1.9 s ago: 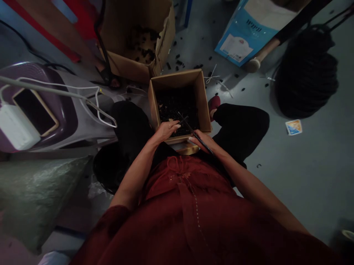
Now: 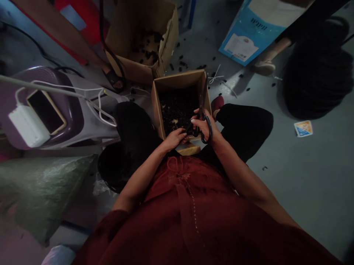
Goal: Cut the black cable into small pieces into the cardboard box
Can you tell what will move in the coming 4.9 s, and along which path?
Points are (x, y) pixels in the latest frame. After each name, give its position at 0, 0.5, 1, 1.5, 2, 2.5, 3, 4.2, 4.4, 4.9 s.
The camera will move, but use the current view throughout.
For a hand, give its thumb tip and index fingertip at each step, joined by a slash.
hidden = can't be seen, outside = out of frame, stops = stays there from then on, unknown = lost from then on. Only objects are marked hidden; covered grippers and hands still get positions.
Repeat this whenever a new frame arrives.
black-handled scissors: (202, 112) (202, 116) (185, 124) (180, 131) (203, 135) (197, 140) (194, 140) (193, 140) (193, 139) (196, 136)
black cable: (187, 131) (189, 133) (183, 136) (181, 138) (181, 128) (180, 129) (180, 133) stops
left hand: (187, 135)/(188, 133) (191, 136)/(192, 136) (185, 135)/(186, 135) (184, 136)/(186, 136) (182, 129)/(184, 127) (181, 132)/(182, 128) (180, 137)/(183, 137) (182, 137)/(182, 141) (182, 137)/(182, 141) (182, 134)/(184, 137)
right hand: (192, 120)/(195, 112) (194, 126)/(195, 116) (187, 134)/(184, 122) (185, 137)/(181, 128) (200, 138)/(202, 133) (192, 148)/(195, 140) (189, 148)/(192, 139) (193, 145)/(194, 142) (194, 146)/(194, 142) (194, 142)/(195, 139)

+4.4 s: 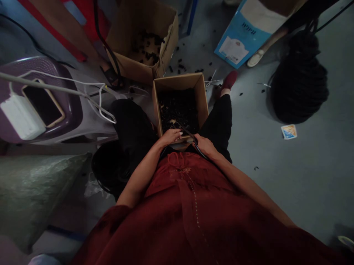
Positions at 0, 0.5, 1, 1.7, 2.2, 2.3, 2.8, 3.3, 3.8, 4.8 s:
black-handled scissors: (192, 137) (195, 134) (197, 122) (200, 112) (201, 115) (202, 119) (198, 136) stops
black cable: (181, 131) (182, 129) (180, 138) (185, 130) (185, 126) (183, 124) (184, 124) (185, 126) (185, 126) (184, 129)
left hand: (182, 134)/(182, 138) (183, 131)/(184, 134) (185, 135)/(186, 125) (185, 136)/(187, 135) (185, 129)/(186, 130) (183, 128)/(186, 127) (183, 128)/(185, 126) (185, 130)/(186, 134) (185, 131)/(185, 135) (184, 132)/(182, 137)
right hand: (193, 143)/(193, 140) (194, 139)/(195, 137) (188, 127)/(191, 124) (190, 121)/(194, 116) (193, 121)/(196, 118) (194, 125)/(197, 121) (196, 145)/(199, 139) (196, 144)/(197, 137) (196, 143)/(197, 136) (199, 144)/(198, 141)

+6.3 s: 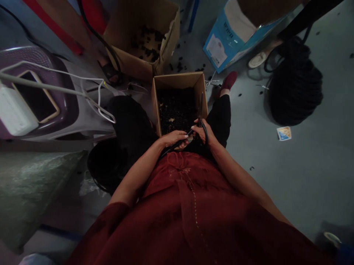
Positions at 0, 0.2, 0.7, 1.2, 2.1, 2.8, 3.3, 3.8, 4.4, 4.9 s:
black-handled scissors: (201, 119) (199, 119) (204, 121) (199, 137) (197, 137) (195, 137) (196, 136) (198, 122) (202, 115) (203, 113)
black cable: (179, 142) (187, 139) (185, 127) (184, 125) (186, 130) (184, 130) (184, 130) (180, 137) stops
left hand: (190, 137)/(190, 139) (190, 138)/(189, 143) (185, 129)/(187, 131) (184, 128)/(186, 129) (187, 133)/(184, 138) (185, 132)/(180, 138) (184, 131)/(181, 138) (184, 136)/(189, 129) (187, 134)/(187, 138) (189, 131)/(191, 133)
right hand: (192, 127)/(195, 122) (192, 130)/(195, 123) (196, 129)/(199, 124) (197, 145)/(199, 140) (196, 144)/(196, 141) (196, 145)/(196, 143) (195, 142)/(197, 142) (190, 128)/(193, 124) (193, 123)/(196, 118) (194, 121)/(197, 117)

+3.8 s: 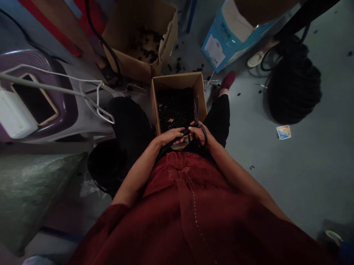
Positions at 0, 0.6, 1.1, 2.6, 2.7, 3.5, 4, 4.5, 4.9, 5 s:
black-handled scissors: (196, 121) (200, 115) (202, 113) (196, 134) stops
black cable: (179, 137) (179, 138) (181, 136) (184, 127) (184, 127) stops
left hand: (183, 136)/(187, 129) (186, 134)/(186, 138) (187, 131)/(190, 133) (183, 129)/(185, 125) (184, 130)/(185, 126) (184, 130)/(187, 130) (184, 131)/(186, 131) (185, 131)/(185, 136) stops
right hand: (189, 128)/(192, 124) (192, 123)/(195, 118) (193, 121)/(196, 117) (194, 142)/(196, 138) (194, 142)/(196, 138) (196, 143)/(197, 141) (193, 141)/(195, 138) stops

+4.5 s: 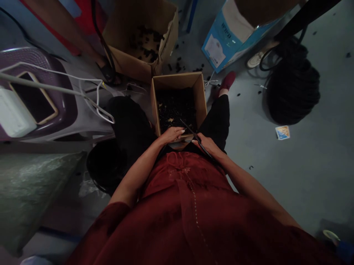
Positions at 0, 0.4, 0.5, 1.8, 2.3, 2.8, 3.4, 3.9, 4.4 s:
black-handled scissors: (195, 135) (194, 136) (194, 135) (201, 119) (203, 115) (204, 120) (199, 132) stops
black cable: (184, 130) (184, 130) (184, 130) (179, 140) (181, 140) (184, 125) (184, 123) (185, 124) (185, 126)
left hand: (185, 131)/(185, 136) (184, 131)/(183, 136) (185, 131)/(182, 136) (188, 136)/(191, 132) (189, 134)/(191, 135) (184, 127)/(186, 123) (184, 126)/(185, 121) (184, 127)/(186, 123) (185, 129)/(187, 126)
right hand: (193, 141)/(195, 139) (192, 141)/(195, 139) (192, 141)/(195, 139) (191, 126)/(195, 122) (194, 123)/(198, 119) (198, 126)/(199, 127) (195, 139)/(196, 137) (196, 141)/(198, 139) (194, 142)/(197, 136)

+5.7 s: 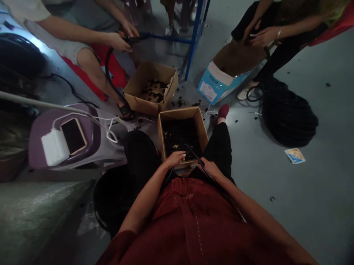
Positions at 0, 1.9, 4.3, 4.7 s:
black-handled scissors: (197, 158) (204, 133) (194, 151) (195, 141)
black cable: (185, 153) (179, 156) (167, 167) (163, 149)
small brown cardboard box: (181, 136) (181, 136) (189, 132) (193, 131)
left hand: (186, 155)/(188, 154) (186, 146)/(185, 149) (169, 135)/(168, 135) (170, 124)/(168, 127)
right hand: (199, 165)/(199, 164) (200, 138)/(200, 139) (200, 155)/(197, 154) (201, 144)/(197, 144)

